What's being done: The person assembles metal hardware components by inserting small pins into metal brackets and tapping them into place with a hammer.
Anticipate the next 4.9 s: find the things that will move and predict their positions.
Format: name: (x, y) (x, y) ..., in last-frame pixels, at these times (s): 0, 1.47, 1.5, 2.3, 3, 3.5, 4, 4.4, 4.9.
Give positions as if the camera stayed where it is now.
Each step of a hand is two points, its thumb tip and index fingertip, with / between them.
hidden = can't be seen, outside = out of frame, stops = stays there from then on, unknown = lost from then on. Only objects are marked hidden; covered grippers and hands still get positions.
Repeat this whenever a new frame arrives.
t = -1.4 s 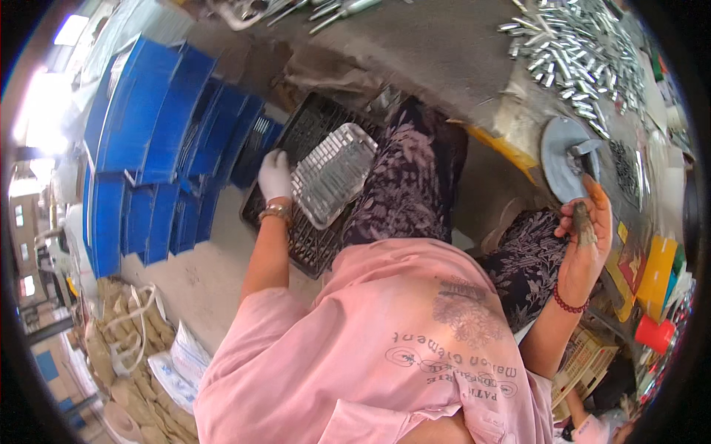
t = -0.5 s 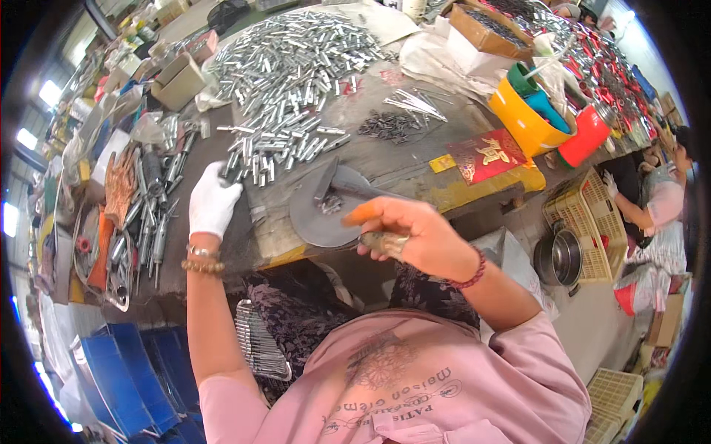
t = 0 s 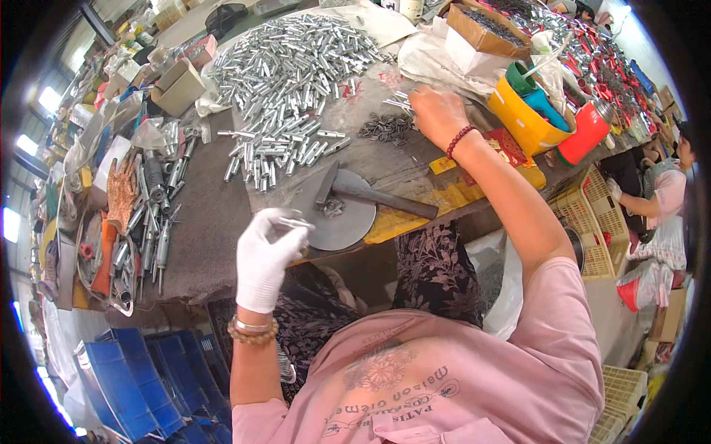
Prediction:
silver metal cylinder: (293, 223) (309, 231) (309, 231) (310, 236) (311, 235) (312, 235) stops
left hand: (301, 229)/(297, 216) (305, 239)/(306, 226) (306, 240)/(307, 226) (305, 243)/(306, 230) (308, 242)/(308, 229) (307, 243)/(308, 230) (308, 244)/(309, 230) (308, 243)/(309, 229) (313, 243)/(310, 230)
right hand: (420, 111)/(418, 108) (372, 222)/(365, 216) (372, 221)/(365, 216) (362, 224)/(352, 219) (404, 142)/(399, 140) (422, 134)/(412, 127) (407, 144)/(395, 140) (364, 180)/(341, 173) (334, 224)/(300, 194)

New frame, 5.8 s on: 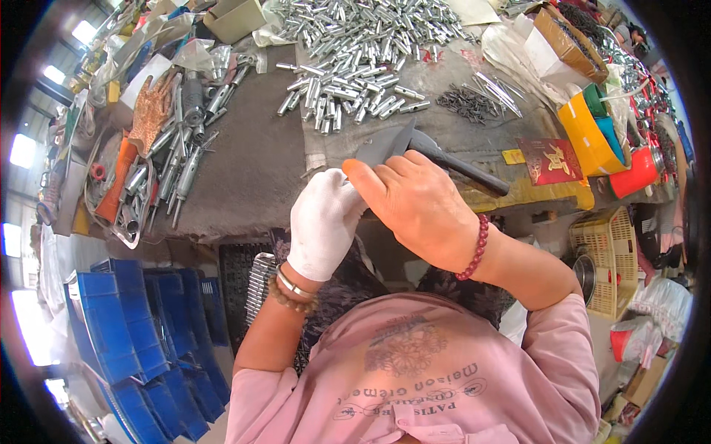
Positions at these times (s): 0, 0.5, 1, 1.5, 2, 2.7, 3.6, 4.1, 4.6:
dark-handled hammer: (447, 159) (439, 151) (422, 182) (421, 169) (441, 175) (441, 159) stops
silver metal cylinder: (375, 191) (376, 192) (375, 192) (374, 187) (376, 195) (378, 199) (298, 228) (254, 312) (252, 309)
thin flat metal rod: hidden (411, 186) (403, 190) (402, 182) (412, 189) (406, 210) (332, 265) (278, 316) (276, 315)
left hand: (364, 200)/(364, 188) (369, 201)/(374, 187) (365, 202)/(370, 188) (364, 200)/(366, 186) (372, 206)/(370, 193) (369, 206)/(374, 184) (307, 246)/(284, 220) (260, 313)/(250, 312) (245, 312)/(242, 303)
right hand: (385, 195)/(353, 168) (458, 172)/(439, 139) (457, 204)/(423, 179) (453, 195)/(420, 165) (462, 200)/(444, 168) (436, 227)/(440, 212) (435, 222)/(419, 187) (450, 189)/(435, 163) (450, 188)/(437, 162)

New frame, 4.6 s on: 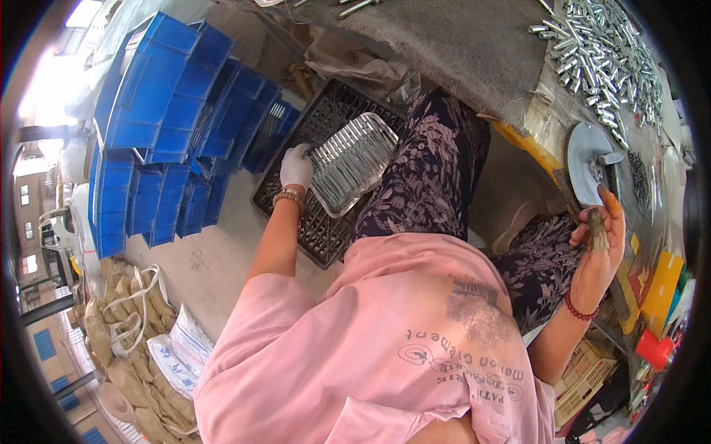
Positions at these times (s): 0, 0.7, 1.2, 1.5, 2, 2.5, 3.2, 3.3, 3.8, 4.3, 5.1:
silver metal cylinder: hidden hidden hidden (539, 38) (565, 160) (570, 161) (566, 162) stops
thin flat metal rod: hidden hidden hidden hidden hidden hidden (650, 201) (628, 197) (583, 186) stops
left hand: (303, 155)/(307, 145) (283, 102)/(280, 97) (553, 66)/(556, 42) (538, 57)/(539, 34) (556, 156)/(571, 150) (563, 167)/(572, 157) (559, 164)/(567, 155) (557, 164)/(565, 157) (557, 165)/(568, 155) (554, 162)/(566, 154) (558, 166)/(568, 160)
right hand: (596, 216)/(601, 189) (577, 218)/(584, 192) (582, 236)/(591, 207) (610, 249)/(624, 226) (640, 178)/(641, 170) (647, 203)/(652, 192) (643, 212)/(649, 208) (626, 221)/(634, 210) (588, 213)/(592, 206) (591, 209)/(593, 202) (635, 211)/(639, 199)

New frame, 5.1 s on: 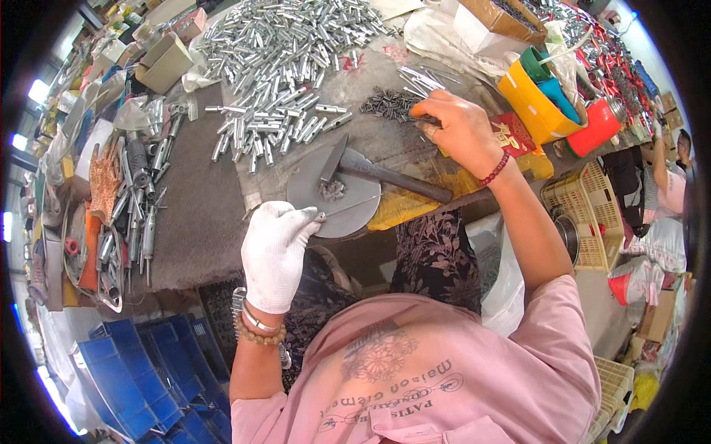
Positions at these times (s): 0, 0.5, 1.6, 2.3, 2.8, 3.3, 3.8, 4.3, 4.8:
dark-handled hammer: (380, 173) (380, 173) (380, 173) (380, 173) (380, 173) (374, 165) (354, 205) (370, 173) (370, 173)
thin flat metal rod: (350, 206) (351, 206) hidden hidden hidden (352, 199) (351, 205) (349, 211) (350, 247)
small dark pin: hidden hidden hidden hidden hidden (324, 209) (324, 212) (325, 216) (331, 231)
left hand: (314, 227)/(313, 214) (311, 227)/(310, 213) (307, 232)/(303, 219) (307, 225)/(302, 218) (298, 231)/(293, 223) (313, 221)/(311, 209) (316, 226)/(313, 214) (315, 229)/(312, 212) (316, 249)/(296, 218)
right hand: (426, 123)/(418, 112) (422, 118)/(416, 112) (350, 196)/(330, 183) (319, 221)/(295, 195) (313, 236)/(283, 214) (394, 179)/(370, 144) (392, 222)/(350, 208) (383, 220)/(375, 209) (368, 274)/(355, 260)

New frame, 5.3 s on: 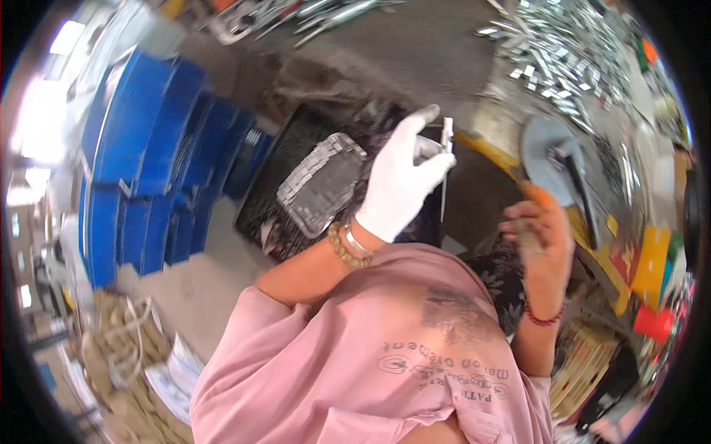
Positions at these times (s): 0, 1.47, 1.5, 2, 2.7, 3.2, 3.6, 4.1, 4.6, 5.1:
silver metal cylinder: (448, 133) (289, 182) (289, 182) hidden hidden hidden hidden hidden hidden hidden
thin flat metal rod: (444, 189) (309, 203) (309, 203) hidden hidden hidden hidden hidden hidden hidden
silver metal cylinder: hidden hidden hidden hidden (507, 87) (520, 154) (521, 156) stops
thin flat metal rod: hidden hidden hidden hidden (615, 169) (598, 174) (544, 177) (544, 177) (542, 182) (544, 184)
left hand: (443, 159)/(427, 113) (280, 184)/(282, 177) (281, 182)/(283, 174) (420, 67)/(423, 48) (513, 85)/(514, 68) (512, 161)/(521, 149) stops
right hand: (514, 222)/(523, 186) (562, 201)/(562, 174) (564, 203)/(564, 176) (533, 213)/(536, 180) (618, 181)/(620, 174) (600, 196)/(605, 182) (555, 203)/(560, 200) (554, 197)/(558, 194) (598, 191)/(600, 181) (616, 191)/(614, 180)

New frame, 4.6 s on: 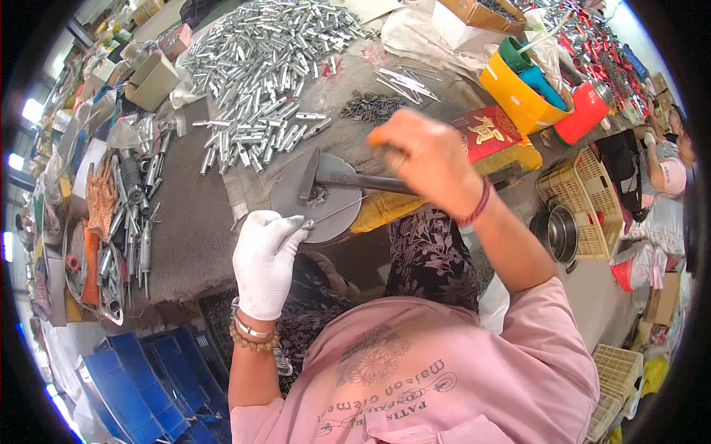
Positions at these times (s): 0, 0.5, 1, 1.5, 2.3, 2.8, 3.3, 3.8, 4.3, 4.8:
dark-handled hammer: (355, 181) (355, 181) (355, 181) (355, 181) (355, 181) (341, 190) (340, 196) (351, 170) stops
silver metal cylinder: (302, 226) (302, 225) (307, 223) (308, 220) (309, 220) (307, 219) (305, 219) (305, 227) (310, 230) (231, 299)
thin flat metal rod: (339, 210) (341, 210) (335, 212) (337, 212) (339, 211) (339, 210) (331, 208) (335, 231) (335, 260) (266, 318)
small dark pin: hidden hidden hidden (312, 218) (315, 218) (313, 216) (313, 221) (312, 227) (319, 242) hidden
left hand: (300, 237)/(297, 222) (299, 236)/(297, 222) (301, 232)/(300, 219) (305, 232)/(301, 221) (305, 231)/(302, 219) (305, 231)/(301, 219) (303, 230)/(300, 219) (302, 234)/(298, 218) (305, 250)/(284, 221) (243, 309)/(219, 297)
right hand: (386, 150)/(377, 143) (424, 104)/(413, 100) (351, 191)/(336, 188) (332, 211)/(320, 207) (354, 198)/(322, 179) (385, 215)/(340, 194) (379, 214)/(337, 197) (367, 241)/(360, 227) (355, 282)/(347, 265) (366, 205)/(344, 175)

